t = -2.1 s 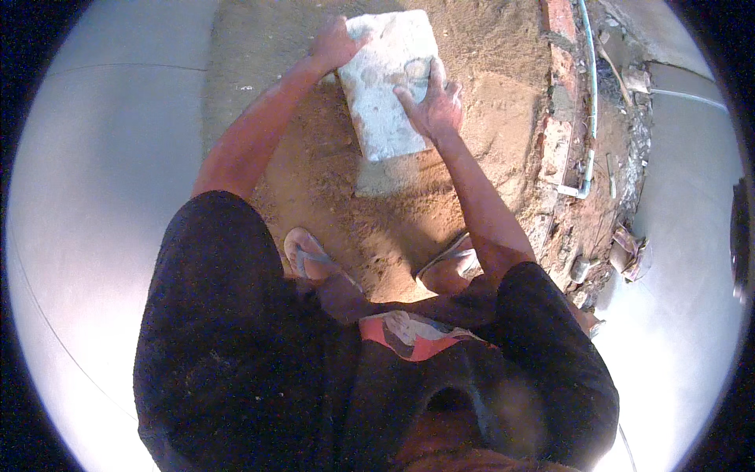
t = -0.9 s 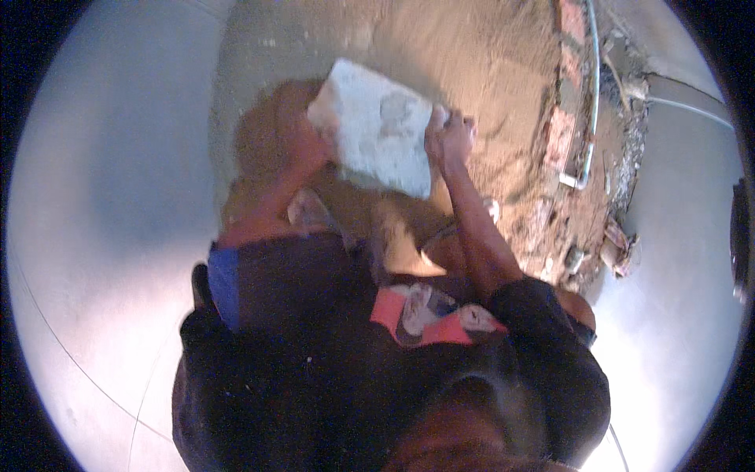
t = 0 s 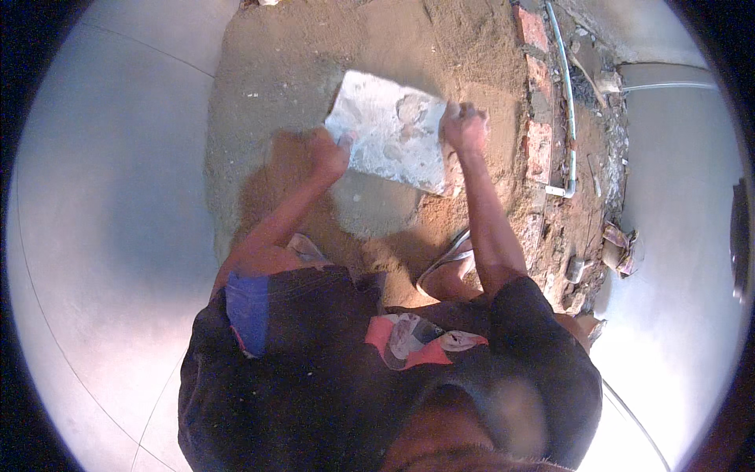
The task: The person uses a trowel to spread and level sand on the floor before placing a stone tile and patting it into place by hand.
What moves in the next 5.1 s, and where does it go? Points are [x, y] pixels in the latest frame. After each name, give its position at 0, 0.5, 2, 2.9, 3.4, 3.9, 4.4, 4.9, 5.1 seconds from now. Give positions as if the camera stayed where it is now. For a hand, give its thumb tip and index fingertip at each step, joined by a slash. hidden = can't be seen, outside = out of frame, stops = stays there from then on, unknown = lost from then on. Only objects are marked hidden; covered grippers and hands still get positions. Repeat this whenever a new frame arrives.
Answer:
white rectangular stone slab: [392, 130] [381, 102] [283, 113] [256, 171] [266, 179] [263, 191] [273, 205] [275, 231] [282, 239]
left hand: [351, 137]/[330, 130] [338, 100]/[318, 99] [241, 133]/[231, 134] [226, 202]/[216, 202] [219, 207]/[205, 204] [223, 236]/[205, 245] [224, 224]/[213, 233] [236, 251]/[225, 259] [236, 258]/[229, 265]
right hand: [453, 97]/[468, 97] [434, 82]/[454, 80] [316, 76]/[339, 61] [285, 132]/[302, 112] [303, 142]/[314, 120] [298, 172]/[298, 143] [299, 175]/[309, 146] [296, 201]/[304, 175] [305, 203]/[316, 177]

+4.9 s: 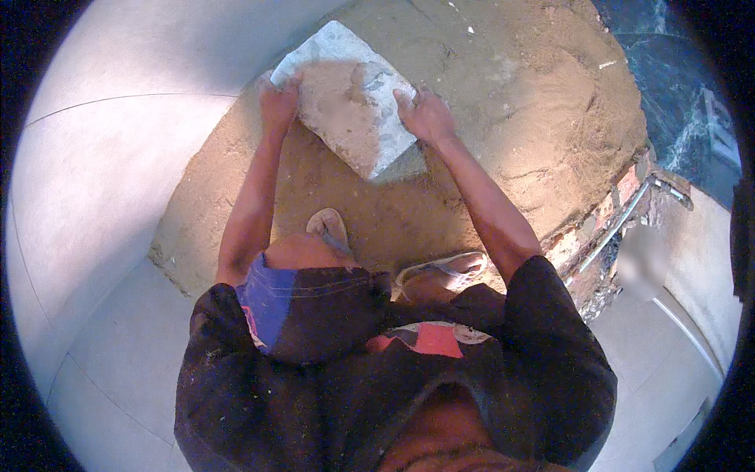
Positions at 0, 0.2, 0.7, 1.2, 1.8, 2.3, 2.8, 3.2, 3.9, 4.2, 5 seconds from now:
white rectangular stone slab: [348, 97] [355, 106] [404, 150] [483, 156] [561, 148] [535, 130] [544, 151] [617, 173] [622, 170] [600, 154] [589, 124]
left hand: [297, 76]/[276, 73] [301, 77]/[280, 78] [348, 127]/[321, 114] [456, 136]/[429, 110] [551, 115]/[536, 90] [516, 92]/[494, 72] [547, 110]/[538, 89] [637, 144]/[640, 129] [646, 149]/[645, 140] [620, 137]/[620, 124] [616, 114]/[609, 97]
right hand: [398, 96]/[418, 88] [412, 103]/[432, 99] [447, 160]/[453, 150] [516, 184]/[526, 182] [580, 193]/[583, 192] [552, 161]/[562, 162] [552, 175]/[566, 181] [615, 212]/[613, 223] [628, 208]/[622, 212] [604, 182]/[600, 192] [593, 162]/[587, 171]

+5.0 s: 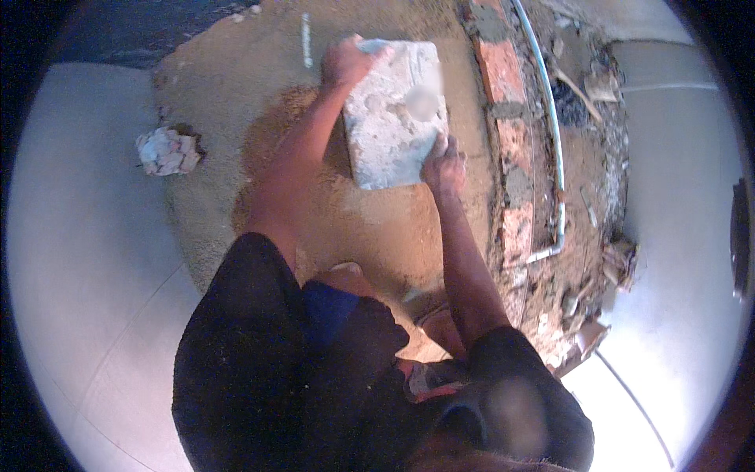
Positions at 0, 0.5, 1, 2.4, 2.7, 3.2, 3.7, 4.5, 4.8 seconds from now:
white rectangular stone slab: [395, 112] [345, 98] [303, 123] [275, 120] [259, 145] [246, 208] [216, 235] stops
left hand: [393, 49]/[367, 40] [320, 30]/[301, 26] [255, 45]/[243, 45] [272, 191]/[250, 197] [256, 194]/[237, 206] [241, 246]/[219, 258] [218, 276]/[205, 295] [210, 275]/[206, 290] [218, 282]/[216, 286]
right hand: [446, 140]/[456, 141] [406, 131]/[416, 129] [355, 144]/[359, 143] [250, 75]/[263, 50] [238, 85]/[260, 52] [226, 149]/[250, 127] [197, 183]/[205, 145] [195, 195]/[204, 158] [193, 201]/[198, 160]

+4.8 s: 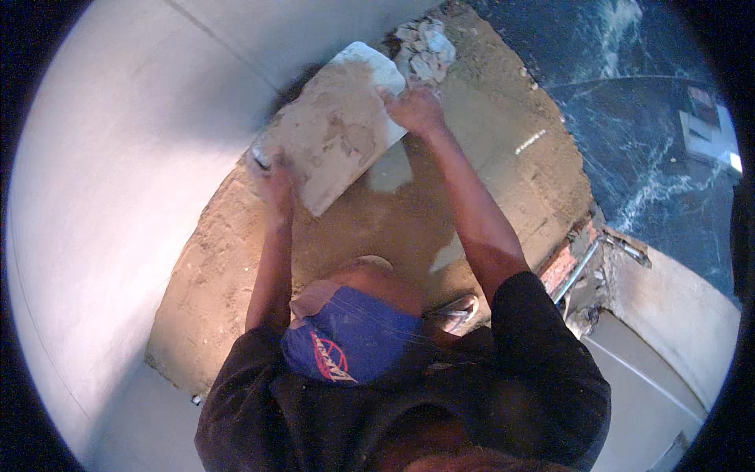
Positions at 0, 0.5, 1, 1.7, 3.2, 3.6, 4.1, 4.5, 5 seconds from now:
white rectangular stone slab: [333, 127] [352, 143] [450, 121] [469, 115] [522, 172] [536, 172] [557, 184] [555, 177] [572, 203]
left hand: [277, 148]/[260, 145] [296, 161]/[275, 154] [423, 146]/[380, 128] [430, 150]/[394, 120] [497, 213]/[497, 177] [532, 156]/[525, 126] [552, 178]/[563, 148] [545, 165]/[548, 136] [564, 197]/[568, 168]
right hand: [377, 92]/[407, 79] [403, 120]/[424, 114] [495, 96]/[510, 96] [512, 80]/[524, 79] [557, 148]/[567, 146] [552, 179]/[561, 181] [559, 198]/[565, 210] [566, 189]/[572, 204] [585, 220]/[591, 227]

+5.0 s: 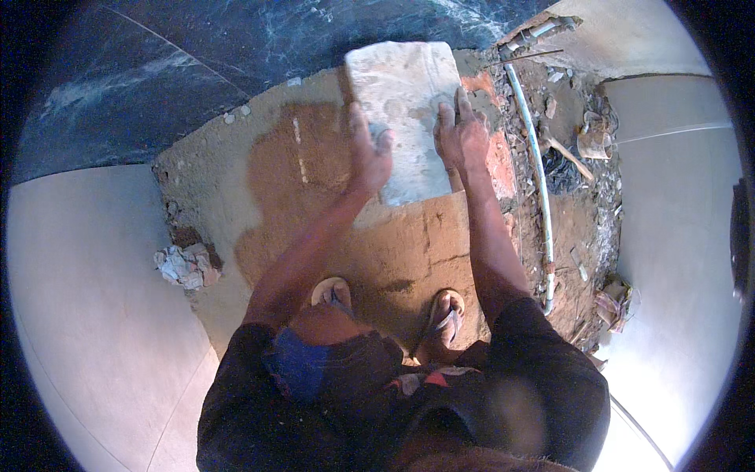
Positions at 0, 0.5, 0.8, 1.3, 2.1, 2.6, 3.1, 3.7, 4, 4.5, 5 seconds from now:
white rectangular stone slab: [407, 118] [414, 122] [400, 125] [386, 128] [333, 138] [283, 163] [258, 173] [340, 156] [382, 153] [379, 153] [371, 158]
left hand: [390, 130]/[356, 104] [396, 130]/[369, 102] [384, 139]/[350, 118] [358, 148]/[324, 123] [307, 155]/[283, 136] [258, 190]/[225, 173] [232, 191]/[219, 187] [329, 196]/[291, 166] [375, 183]/[341, 160] [370, 179]/[323, 144] [356, 176]/[326, 159]
right hand: [442, 108]/[462, 93] [439, 121]/[457, 103] [423, 121]/[438, 99] [412, 136]/[432, 106] [350, 145]/[364, 114] [300, 181]/[304, 141] [262, 197]/[266, 164] [369, 153]/[386, 117] [404, 150]/[427, 125] [405, 157]/[438, 125] [391, 162]/[412, 135]

